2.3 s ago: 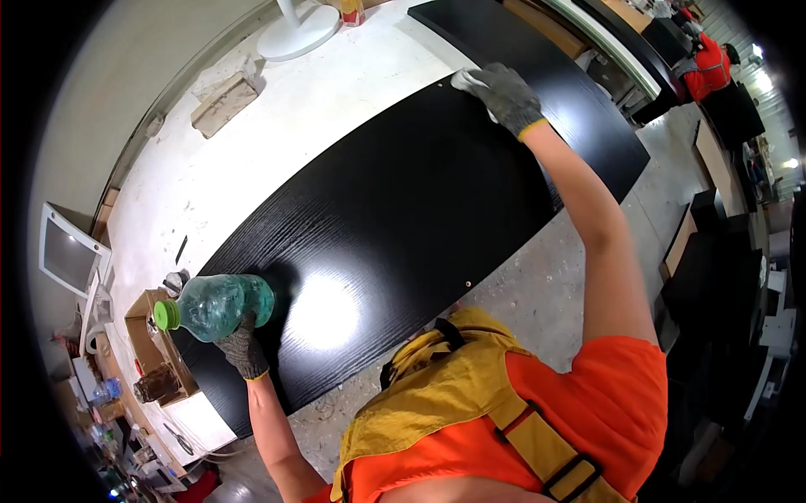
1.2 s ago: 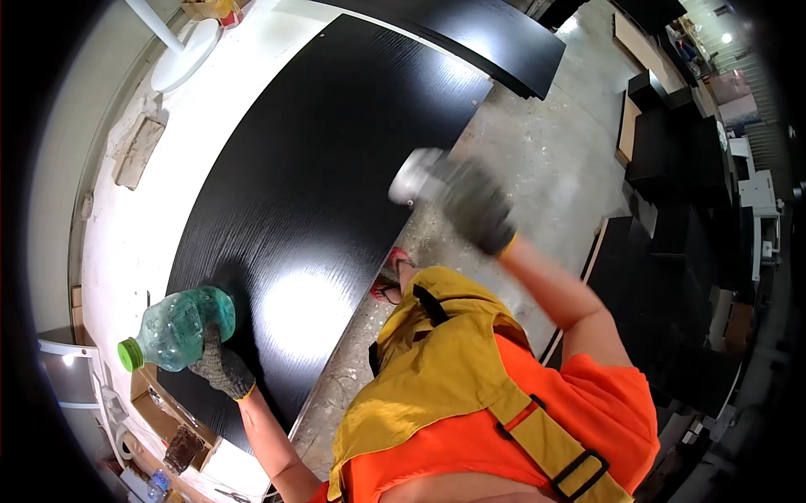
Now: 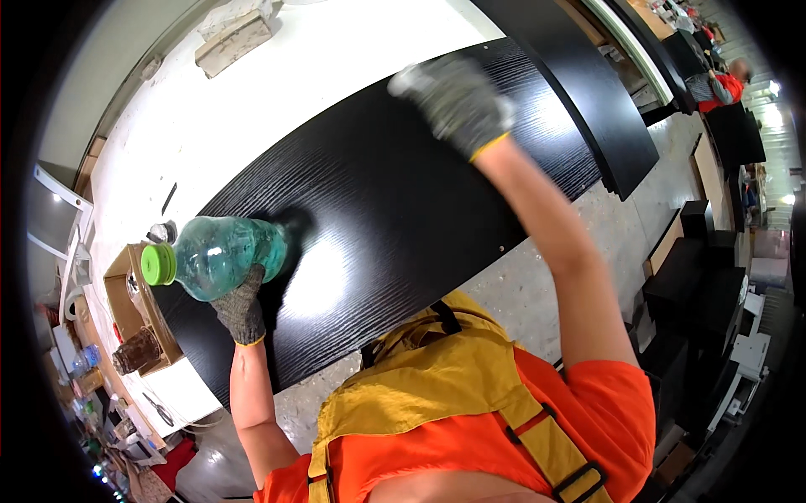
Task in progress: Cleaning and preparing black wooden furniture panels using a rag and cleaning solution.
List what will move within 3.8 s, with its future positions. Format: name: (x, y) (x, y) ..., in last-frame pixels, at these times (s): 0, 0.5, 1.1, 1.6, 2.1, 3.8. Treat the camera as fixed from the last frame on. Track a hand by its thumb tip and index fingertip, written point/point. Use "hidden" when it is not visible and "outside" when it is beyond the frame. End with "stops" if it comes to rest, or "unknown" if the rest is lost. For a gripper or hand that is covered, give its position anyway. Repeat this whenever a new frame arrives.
green plastic bottle: (219, 258) (227, 251) (223, 251) (218, 254) (202, 279) (174, 405)
crumpled white rag: (416, 84) (535, 55) (523, 40) (483, 218) (357, 335) (266, 312)
left hand: (257, 263)/(219, 243) (257, 264)/(223, 246) (263, 268)/(222, 246) (251, 255)/(220, 234) (235, 279)/(228, 262) (194, 402)/(179, 381)
right hand: (431, 95)/(428, 83) (525, 67)/(518, 56) (510, 41)/(512, 35) (487, 233)/(483, 207) (371, 350)/(348, 329) (240, 342)/(237, 333)

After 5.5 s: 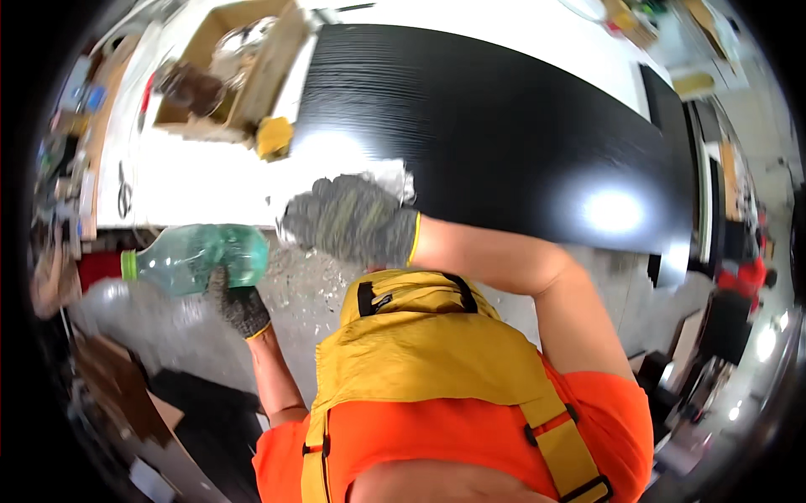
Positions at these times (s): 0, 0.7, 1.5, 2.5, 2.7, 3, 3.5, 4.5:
green plastic bottle: (199, 259) (210, 167) (220, 162) stops
crumpled white rag: (371, 182) (520, 167) (655, 152) (667, 187) (617, 112) (423, 71) (448, 167) (491, 152)
yellow sponge: (273, 137) (273, 137) (273, 137) (273, 137) (273, 137) (273, 137) (271, 137) (281, 210)
left hand: (220, 271)/(208, 251) (225, 160)/(222, 155) (439, 254)/(485, 184) (498, 248)/(525, 214) (391, 205)/(398, 176) (276, 155)/(260, 158) (269, 148)/(266, 147) (422, 199)/(442, 180)
right hand: (322, 218)/(313, 204) (532, 199)/(525, 186) (658, 126)/(662, 127) (665, 182)/(674, 186) (609, 105)/(619, 105) (387, 81)/(388, 57) (439, 194)/(423, 161) (312, 207)/(271, 178)

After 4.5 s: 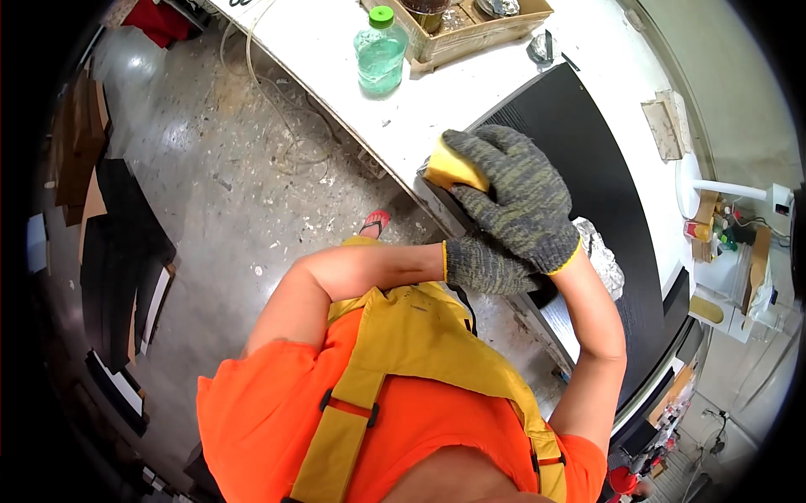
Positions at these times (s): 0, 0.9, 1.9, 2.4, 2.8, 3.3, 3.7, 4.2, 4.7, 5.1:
crumpled white rag: (597, 258) (597, 258) (597, 258) (597, 258) (597, 258) (604, 275) (599, 266) (596, 262) (596, 256) (601, 257)
yellow sponge: (453, 167) (518, 94) (580, 56) (580, 76) (645, 214) (656, 230) (661, 317) (659, 333) (601, 403) (591, 415)
left hand: (501, 241)/(527, 242) (534, 284)/(555, 265) (533, 280)/(550, 263) (526, 274)/(551, 262) (541, 269)/(572, 251) (591, 277)/(619, 262) (589, 268)/(618, 254) (588, 265)/(615, 248) (591, 257)/(613, 242) (601, 259)/(622, 245)
right hand: (469, 188)/(465, 132) (520, 99)/(520, 77) (577, 60)/(586, 44) (576, 79)/(582, 81) (642, 211)/(645, 212) (651, 237)/(650, 234) (663, 322)/(663, 320) (662, 336)/(669, 335) (600, 405)/(608, 401) (590, 415)/(595, 419)

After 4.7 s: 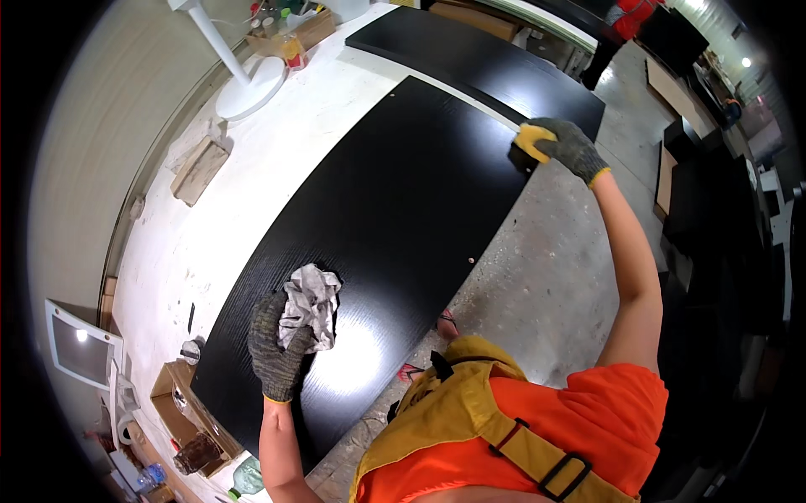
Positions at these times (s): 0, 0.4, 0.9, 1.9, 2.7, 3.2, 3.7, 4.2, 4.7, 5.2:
crumpled white rag: (310, 306) (304, 304) (303, 298) (307, 296) (253, 377) (258, 376) (256, 375) (256, 372) (255, 375) (255, 381)
yellow sponge: (534, 141) (557, 148) (457, 304) (423, 342) (345, 463) (295, 490) (296, 487) (302, 492) (315, 488) (331, 459)
left hand: (307, 331)/(284, 303) (300, 327)/(279, 295) (299, 323)/(280, 295) (305, 321)/(281, 290) (255, 406)/(228, 385) (263, 406)/(232, 374) (264, 399)/(234, 369) (264, 393)/(233, 364) (265, 395)/(235, 365) (264, 402)/(234, 371)
right hand: (537, 145)/(532, 125) (556, 156)/(564, 135) (456, 318)/(462, 283) (435, 358)/(429, 331) (373, 466)/(338, 458) (314, 490)/(293, 493) (319, 487)/(293, 490) (321, 491)/(298, 497) (335, 487)/(308, 492) (351, 460)/(323, 463)

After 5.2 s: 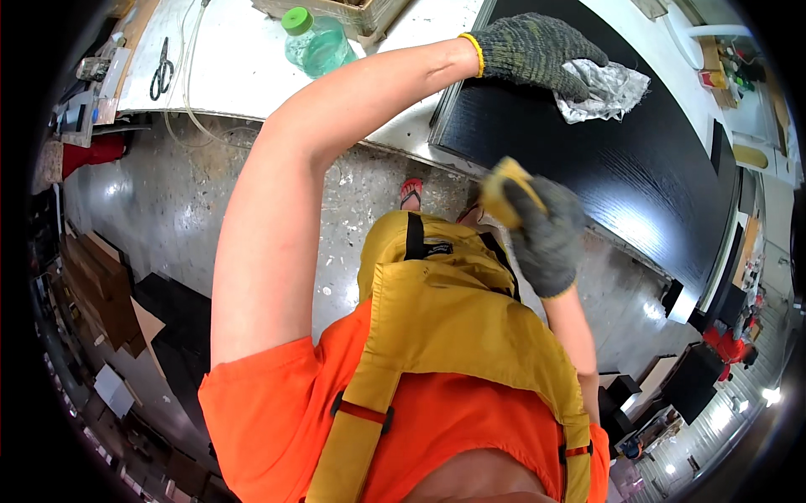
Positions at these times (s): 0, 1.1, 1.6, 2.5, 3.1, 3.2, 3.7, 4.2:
crumpled white rag: (602, 91) (567, 70) (541, 178) (684, 300) (632, 268) (602, 240) (370, 75) outside
yellow sponge: (509, 192) (553, 192) (672, 317) (606, 365) (698, 255) (691, 225) (686, 222) (684, 223)
left hand: (584, 99)/(599, 60) (548, 68)/(564, 36) (519, 154)/(551, 129) (680, 292)/(693, 290) (615, 266)/(645, 258) (573, 240)/(614, 222) (385, 106)/(359, 67) outside
right hand: (510, 218)/(510, 185) (546, 224)/(563, 192) (672, 317)/(682, 325) (609, 366)/(611, 369) (699, 265)/(709, 259) (694, 234)/(705, 228) (688, 226)/(699, 218) (688, 228)/(699, 219)

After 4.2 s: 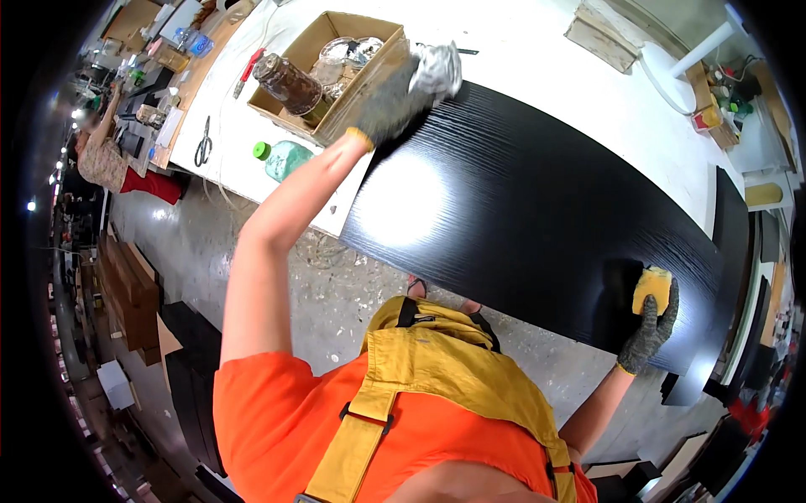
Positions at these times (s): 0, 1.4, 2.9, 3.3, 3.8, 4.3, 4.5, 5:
crumpled white rag: (436, 70) (713, 266) (715, 250) (626, 155) (437, 59) (372, 222) (327, 257) (329, 231)
yellow sponge: (651, 292) (612, 313) (618, 328) (640, 327) (657, 305) (575, 215) (583, 204) (536, 162)
left hand: (432, 99)/(417, 63) (701, 274)/(713, 255) (703, 252)/(709, 230) (616, 166)/(610, 132) (425, 77)/(410, 53) (359, 260)/(343, 220) (324, 284)/(304, 266) (312, 256)/(312, 243)
right hand: (654, 297)/(671, 284) (617, 324)/(645, 317) (629, 342)/(653, 323) (650, 338)/(663, 317) (658, 306)/(669, 291) (567, 218)/(580, 187) (572, 206)/(584, 174) (533, 144)/(528, 121)

